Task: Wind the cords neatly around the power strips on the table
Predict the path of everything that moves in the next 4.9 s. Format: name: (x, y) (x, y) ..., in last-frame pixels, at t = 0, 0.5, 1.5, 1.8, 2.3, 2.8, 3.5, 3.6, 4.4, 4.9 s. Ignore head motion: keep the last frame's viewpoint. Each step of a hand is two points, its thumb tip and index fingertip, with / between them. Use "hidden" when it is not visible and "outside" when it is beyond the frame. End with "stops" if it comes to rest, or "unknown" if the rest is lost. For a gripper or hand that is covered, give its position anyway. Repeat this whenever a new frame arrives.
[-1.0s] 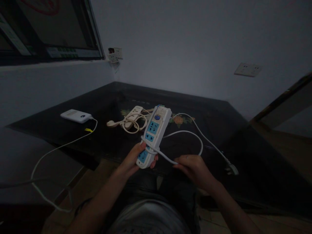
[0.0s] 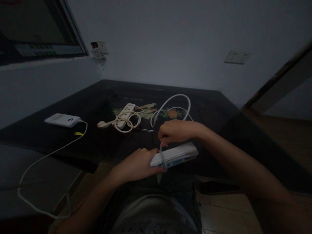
white power strip with blue sockets and cord: (173, 157) (158, 137) (151, 146) (150, 139) (153, 137) (152, 138) (154, 142) (153, 142) (157, 150) (181, 190)
left hand: (165, 170)/(160, 160) (155, 151)/(151, 138) (142, 159)/(142, 145) (143, 154)/(141, 140) (146, 153)/(145, 139) (150, 149)/(149, 144) (148, 148)/(154, 151) (146, 148)/(153, 151) (136, 163)/(158, 163) (160, 197)/(166, 187)
right hand: (163, 146)/(166, 146) (161, 141)/(153, 140) (170, 154)/(172, 158) (168, 154)/(168, 158) (161, 165)/(162, 170) (161, 161)/(161, 164) (163, 156)/(164, 160) (163, 155)/(166, 159) (168, 153)/(170, 153) (153, 150)/(157, 145)

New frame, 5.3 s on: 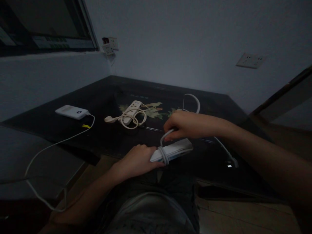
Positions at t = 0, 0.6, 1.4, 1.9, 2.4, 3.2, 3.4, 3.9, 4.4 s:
white power strip with blue sockets and cord: (172, 151) (155, 125) (157, 132) (137, 125) (137, 125) (140, 123) (145, 129) (140, 126) (146, 129)
left hand: (163, 163)/(157, 156) (148, 142)/(145, 139) (150, 143)/(152, 143) (128, 131)/(142, 137) (125, 132)/(140, 135) (133, 131)/(139, 133) (131, 138)/(143, 140) (134, 133)/(141, 135) (140, 136)/(137, 122)
right hand: (165, 140)/(173, 139) (162, 146)/(160, 151) (162, 145)/(161, 150) (174, 143)/(175, 152) (178, 144)/(177, 150) (187, 151)/(187, 157) (188, 143)/(185, 145) (187, 153)/(184, 155) (189, 150)/(186, 152)

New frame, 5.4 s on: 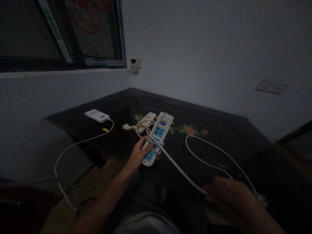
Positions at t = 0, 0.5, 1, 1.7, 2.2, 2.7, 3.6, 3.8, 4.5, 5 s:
white power strip with blue sockets and cord: (157, 138) (163, 145) (192, 192) (189, 168) (178, 156) (167, 133) (175, 146) (176, 149) (175, 147) (172, 142)
left hand: (154, 144)/(154, 139) (155, 151)/(162, 154) (176, 199)/(182, 188) (179, 177)/(175, 164) (174, 166)/(171, 151) (160, 146)/(156, 136) (164, 158)/(165, 139) (165, 161)/(167, 141) (166, 159)/(167, 140) (167, 160)/(163, 141)
right hand: (207, 192)/(204, 195) (204, 172)/(200, 173) (187, 168)/(189, 171) (184, 145)/(182, 146) (183, 149)/(183, 148) (180, 163)/(167, 144) (184, 150)/(182, 156) (181, 149)/(178, 157) (166, 176)/(166, 181) (169, 178)/(167, 180)

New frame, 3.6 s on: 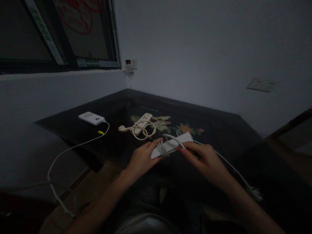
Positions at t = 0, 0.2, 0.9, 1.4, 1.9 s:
left hand: (161, 158)/(162, 139) (162, 161)/(163, 141) (163, 159)/(163, 140) (164, 160)/(159, 141) (166, 162)/(161, 141)
right hand: (180, 150)/(178, 155) (177, 149)/(174, 156) (163, 176)/(164, 181) (166, 177)/(165, 180) (176, 172)/(170, 175)

